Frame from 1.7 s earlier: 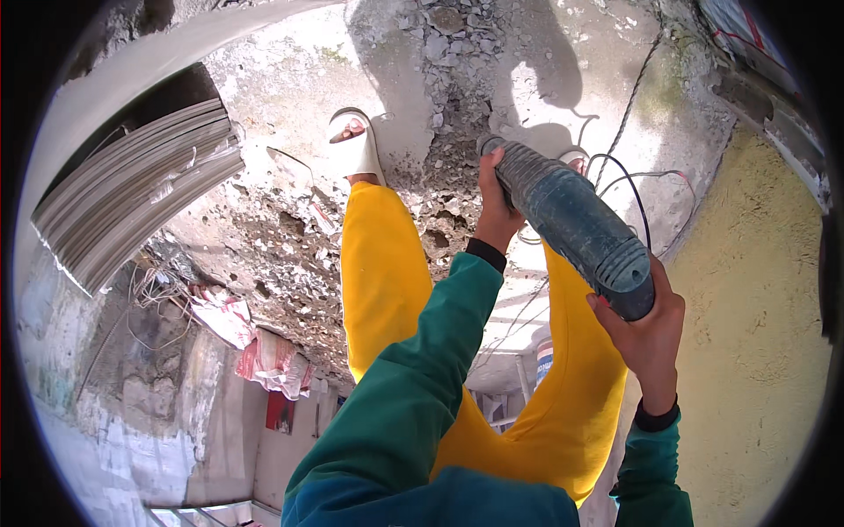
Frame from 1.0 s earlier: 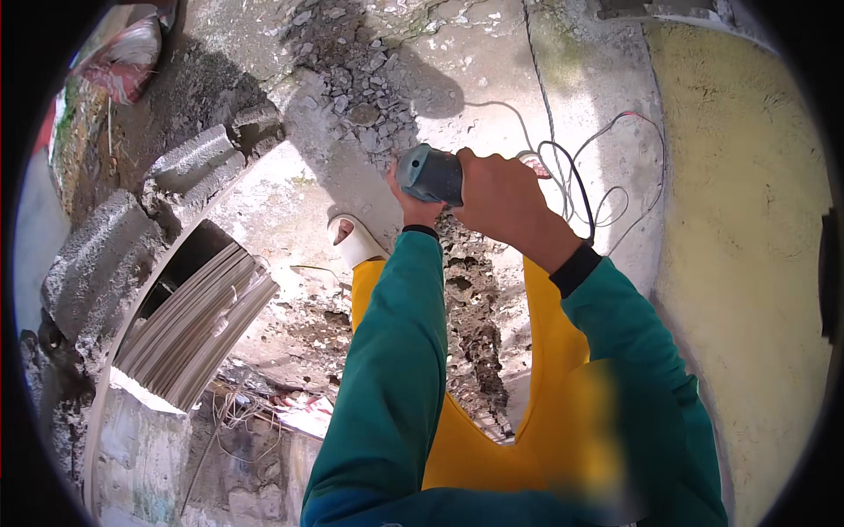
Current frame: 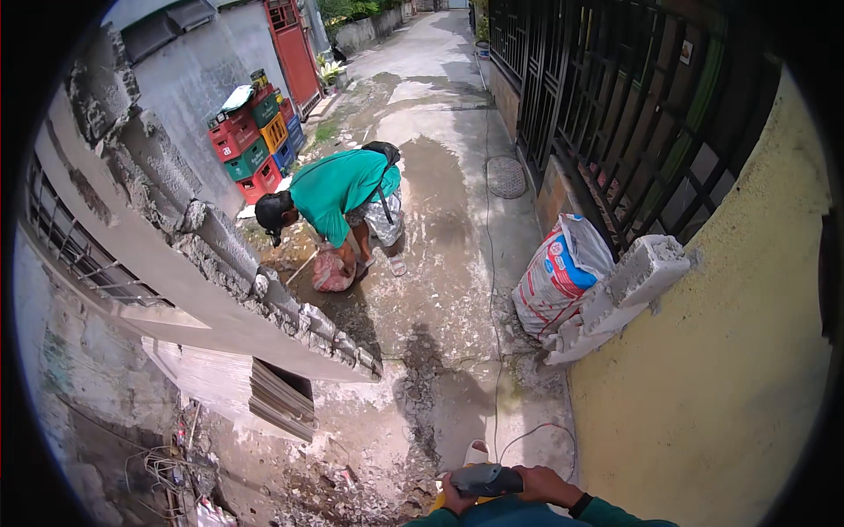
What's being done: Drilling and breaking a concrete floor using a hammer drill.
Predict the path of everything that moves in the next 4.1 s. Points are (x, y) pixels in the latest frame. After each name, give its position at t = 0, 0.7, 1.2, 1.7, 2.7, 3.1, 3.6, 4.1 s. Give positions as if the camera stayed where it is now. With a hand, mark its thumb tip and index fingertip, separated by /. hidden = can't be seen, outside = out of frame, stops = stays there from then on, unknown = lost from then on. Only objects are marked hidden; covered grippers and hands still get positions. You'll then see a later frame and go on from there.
blue-gray corded hammer drill: (483, 480) (461, 488) (487, 452) (504, 453) (490, 452) (502, 449) (523, 439) (525, 438)
left hand: (449, 471)/(468, 467) (426, 479)/(447, 467) (448, 466)/(463, 448) (469, 479)/(478, 459) (460, 476)/(467, 459) (470, 472)/(479, 455) (495, 469)/(503, 456) (500, 468)/(506, 453)
right hand: (517, 494)/(512, 471) (500, 502)/(481, 482) (531, 443)/(504, 431) (544, 429)/(514, 426) (527, 431)/(504, 429) (538, 429)/(511, 424) (557, 415)/(524, 407) (555, 412)/(523, 412)

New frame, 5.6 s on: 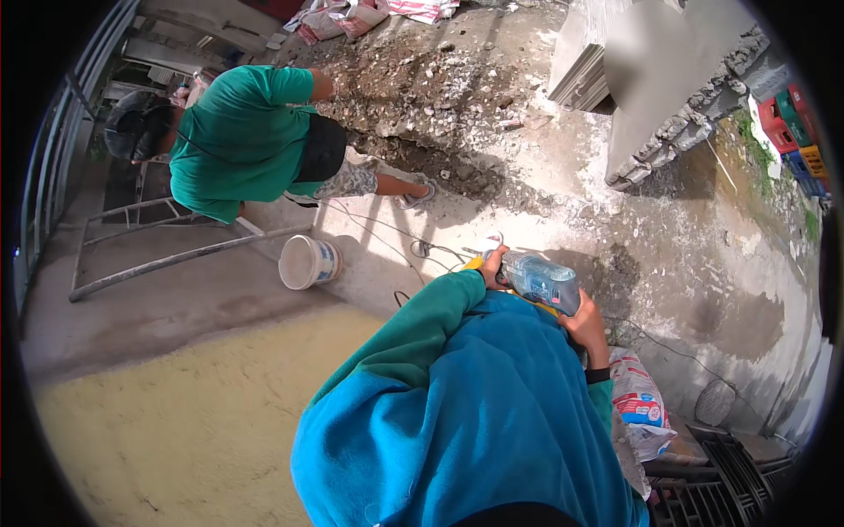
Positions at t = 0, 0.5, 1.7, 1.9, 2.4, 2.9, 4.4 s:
blue-gray corded hammer drill: (538, 279) (551, 270) (527, 206) (518, 198) (508, 211) (508, 198) (531, 219)
left hand: (507, 245)/(519, 258) (523, 230)/(531, 244) (510, 183)/(512, 191) (506, 181)/(505, 191) (490, 189)/(497, 198) (494, 183)/(500, 191) (514, 197)/(515, 206)
right hand: (560, 316)/(569, 291) (571, 306)/(583, 282) (531, 208)/(542, 207) (527, 204)/(534, 208) (516, 221)/(528, 213) (520, 209)/(530, 205) (538, 228)/(547, 230)

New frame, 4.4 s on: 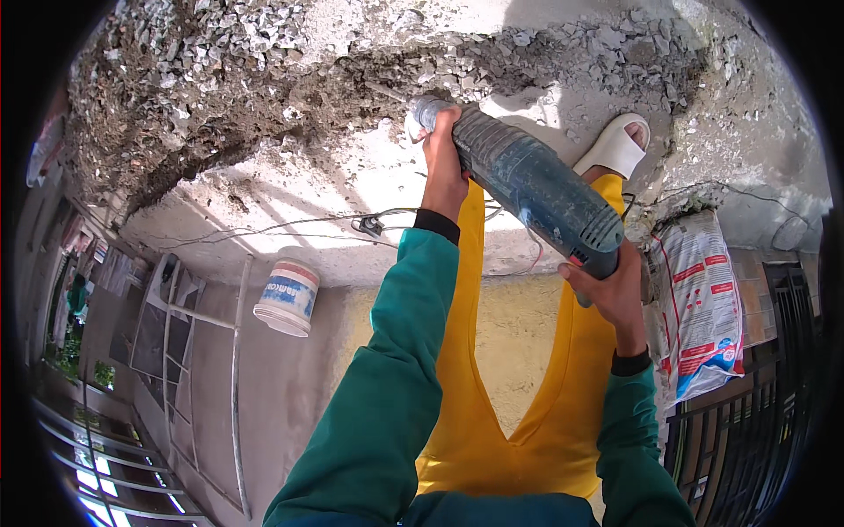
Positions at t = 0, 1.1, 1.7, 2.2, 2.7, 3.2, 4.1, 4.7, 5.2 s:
blue-gray corded hammer drill: (530, 180) (676, 197) (604, 91) (643, 204) (698, 132) (684, 127) (688, 146) (668, 197) (665, 86)
left hand: (452, 104)/(466, 113) (632, 106)/(634, 113) (538, 32)/(551, 43) (580, 114)/(588, 125) (653, 66)/(646, 83) (632, 60)/(627, 78) (643, 84)/(644, 104) (607, 116)/(615, 130) (553, 54)/(586, 49)
right hand: (561, 264)/(582, 221) (710, 272)/(713, 264) (636, 126)/(646, 136) (675, 281)/(686, 263) (741, 164)/(733, 183) (721, 157)/(715, 172) (739, 181)/(733, 206) (699, 264)/(712, 256) (711, 111)/(732, 130)

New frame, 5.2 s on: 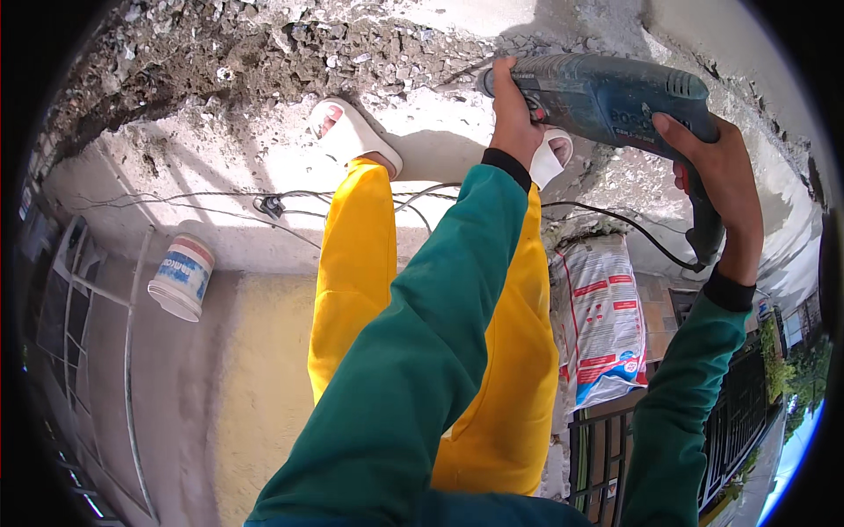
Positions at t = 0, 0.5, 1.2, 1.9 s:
blue-gray corded hammer drill: (607, 101) (488, 177) (553, 200) (681, 158)
left hand: (503, 57)/(537, 60) (423, 107)/(469, 109) (516, 134)/(521, 141) (598, 61)/(621, 76)
right hand: (651, 124)/(667, 148) (479, 245)/(533, 201) (566, 259)/(584, 251) (713, 248)/(733, 226)

